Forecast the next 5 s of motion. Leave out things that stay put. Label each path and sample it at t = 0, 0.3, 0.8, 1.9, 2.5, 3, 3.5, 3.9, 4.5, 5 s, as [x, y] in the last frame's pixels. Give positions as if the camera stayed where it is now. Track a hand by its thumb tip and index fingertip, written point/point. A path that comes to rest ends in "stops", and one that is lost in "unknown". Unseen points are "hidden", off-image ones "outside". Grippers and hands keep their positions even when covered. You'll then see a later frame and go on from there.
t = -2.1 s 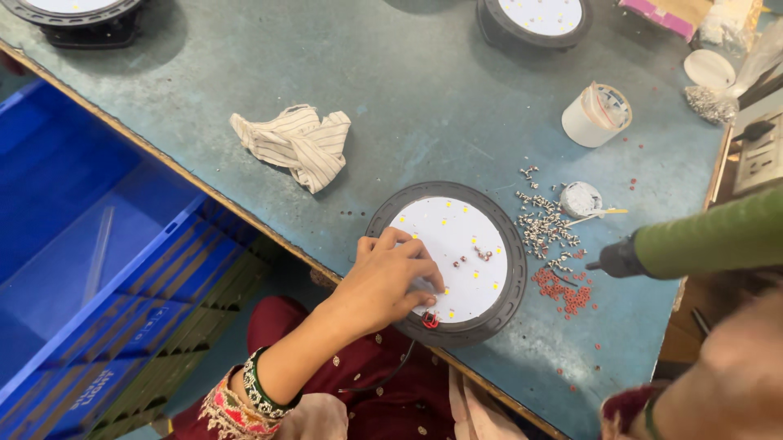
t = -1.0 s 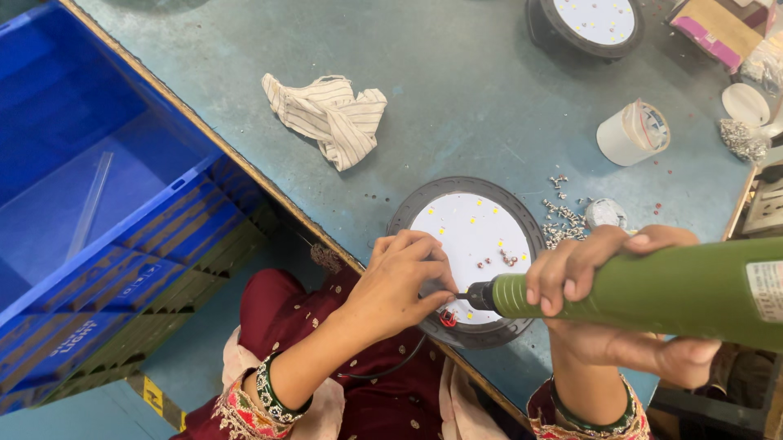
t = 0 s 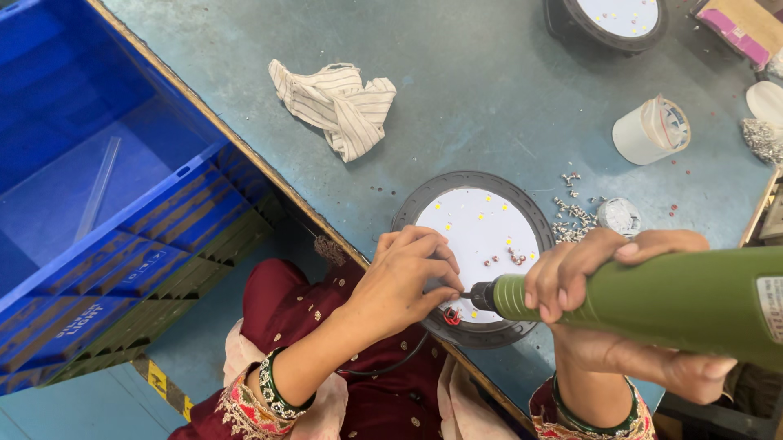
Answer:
green electric screwdriver: [648, 297] [666, 305] [775, 295] outside outside outside outside outside [745, 203] [680, 157]
small metal screw: [487, 263] [487, 263] [481, 263] [445, 263] [449, 259] hidden hidden hidden [452, 217] [456, 216]
left hand: [454, 298]/[457, 291] [454, 297]/[460, 288] [482, 275]/[478, 262] [428, 260]/[443, 251] [445, 257]/[440, 251] [447, 260]/[448, 259] [452, 213]/[452, 206] [456, 217]/[457, 210] [447, 217]/[452, 211] [448, 220]/[451, 212]
right hand: [747, 372]/[631, 265] outside/[660, 274] outside outside outside outside outside outside outside/[649, 202] [722, 211]/[579, 159]

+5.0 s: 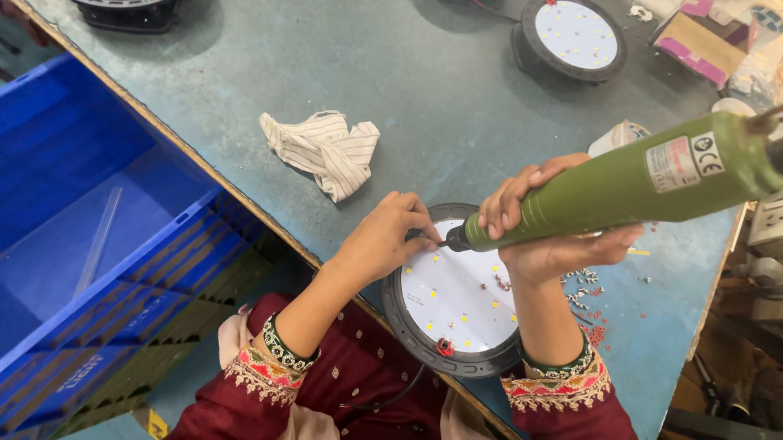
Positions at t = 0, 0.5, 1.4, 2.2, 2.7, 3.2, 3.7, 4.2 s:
green electric screwdriver: [624, 186] [603, 180] [589, 155] [575, 143] [568, 133] [556, 133] [558, 137] [558, 139]
left hand: [431, 249]/[434, 241] [432, 248]/[434, 240] [431, 250]/[436, 240] [424, 245]/[427, 220] stops
right hand: [664, 234]/[540, 190] [656, 224]/[524, 189] [625, 209]/[512, 175] [615, 189]/[506, 167] [601, 189]/[500, 158] [582, 192]/[487, 166] stops

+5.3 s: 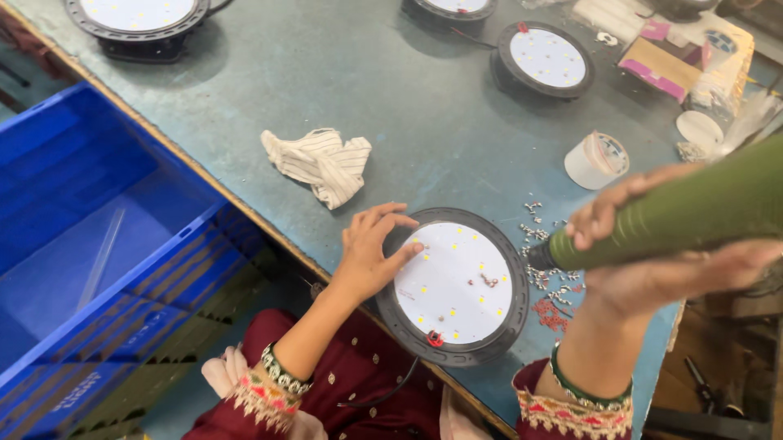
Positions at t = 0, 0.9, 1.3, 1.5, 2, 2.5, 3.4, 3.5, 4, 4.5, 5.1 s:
green electric screwdriver: [673, 214] [745, 221] [742, 214] [736, 213] [623, 157] [614, 160] [601, 155] [601, 154] [616, 158] [606, 158] [605, 155]
small metal screw: [426, 247] [473, 232] [472, 243] stops
left hand: [418, 248]/[412, 225] [459, 237]/[463, 229] [462, 247]/[463, 241] stops
right hand: [759, 262]/[633, 202] outside/[701, 216] outside/[684, 213] outside/[678, 215] [659, 201]/[554, 183] [647, 208]/[544, 185] [630, 200]/[533, 184] [630, 202]/[532, 185] [647, 208]/[541, 186] [641, 205]/[537, 188] [637, 204]/[537, 185]

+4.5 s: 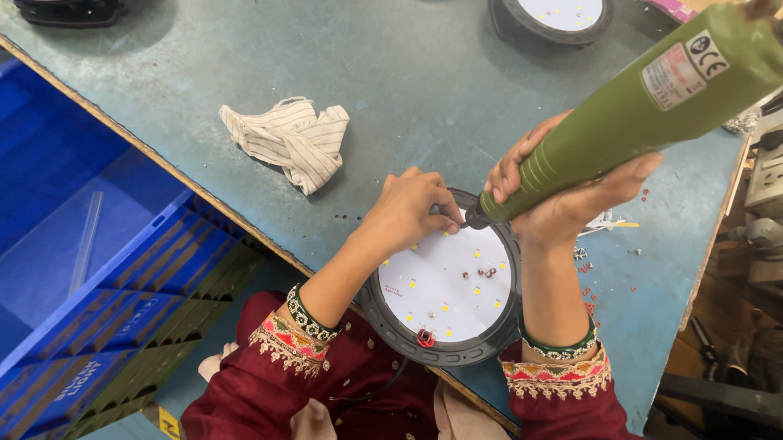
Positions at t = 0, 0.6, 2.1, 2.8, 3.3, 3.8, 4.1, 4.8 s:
green electric screwdriver: [624, 120] [623, 116] [723, 142] [726, 140] [728, 141] [748, 136] [751, 126] [776, 141]
left hand: [452, 233]/[456, 223] [451, 231]/[456, 220] [443, 267]/[442, 258] [433, 276]/[436, 255] [432, 259]/[436, 255] [434, 243]/[434, 238] [440, 221]/[442, 209] [447, 222]/[444, 215]
right hand: [669, 181]/[538, 162] [664, 179]/[538, 158] outside/[622, 171] outside/[621, 169] outside/[626, 173] outside/[634, 170] outside/[645, 157] outside/[658, 168]

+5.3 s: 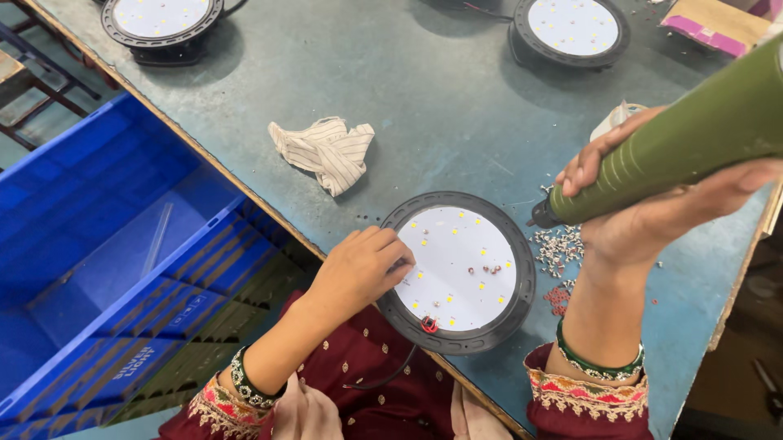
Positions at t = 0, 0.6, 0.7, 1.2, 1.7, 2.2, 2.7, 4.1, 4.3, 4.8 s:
green electric screwdriver: [673, 141] [583, 155] [560, 153] [533, 167] [533, 166] [534, 167] [533, 172] [525, 175] [523, 177] [548, 190]
right hand: [759, 210]/[611, 172] [669, 204]/[494, 203] [627, 203]/[469, 203] [591, 207]/[455, 206] [598, 209]/[456, 207] [600, 211]/[457, 207] [596, 214]/[455, 209] [586, 223]/[450, 213] [587, 224]/[449, 213] [622, 248]/[497, 202]

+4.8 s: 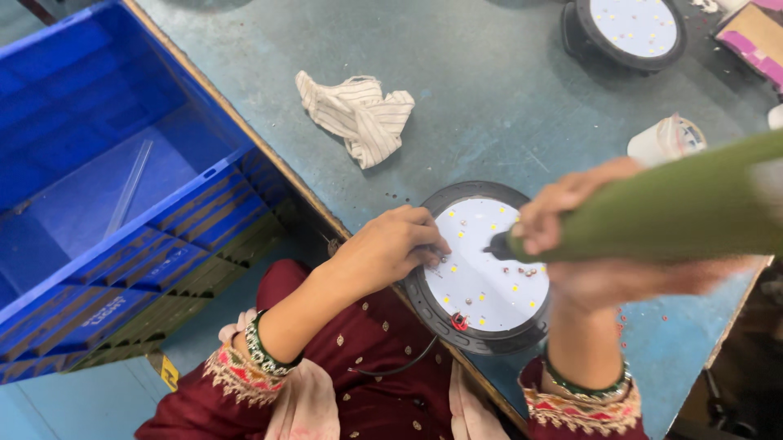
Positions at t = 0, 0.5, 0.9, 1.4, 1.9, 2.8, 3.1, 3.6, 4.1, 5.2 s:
green electric screwdriver: [655, 214] outside outside outside outside outside outside outside outside [746, 201]
small metal screw: [505, 270] [518, 270] [515, 276] [514, 234] hidden hidden hidden [512, 231] [521, 234] [513, 233]
left hand: [438, 261]/[447, 250] [503, 291]/[503, 272] [499, 278]/[500, 271] [497, 236]/[505, 228] [501, 232]/[501, 225] [504, 234]/[508, 224] [503, 232]/[502, 225] [505, 227]/[505, 226] [515, 234]/[509, 226] [502, 234]/[505, 230]
right hand: [742, 294]/[580, 213] outside outside outside outside outside outside outside outside/[777, 239] [645, 203]/[623, 196]

